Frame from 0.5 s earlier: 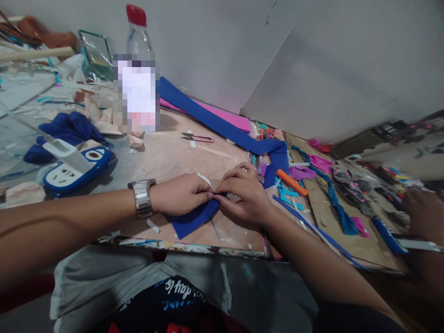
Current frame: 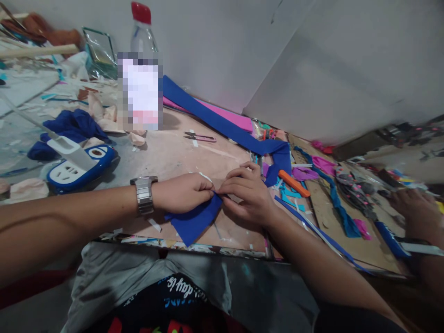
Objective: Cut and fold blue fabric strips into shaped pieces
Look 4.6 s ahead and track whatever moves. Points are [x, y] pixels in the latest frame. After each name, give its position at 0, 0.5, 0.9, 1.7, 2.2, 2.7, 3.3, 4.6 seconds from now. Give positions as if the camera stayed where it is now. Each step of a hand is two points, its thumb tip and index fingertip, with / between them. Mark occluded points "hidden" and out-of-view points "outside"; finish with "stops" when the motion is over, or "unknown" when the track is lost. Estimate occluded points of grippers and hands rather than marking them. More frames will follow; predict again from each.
left hand: [213, 195]/[206, 205] [223, 190]/[211, 203] [215, 193]/[208, 200] [217, 194]/[212, 198] [218, 193]/[215, 199] [211, 199]/[217, 210] [221, 193]/[214, 206] [218, 191]/[209, 195]

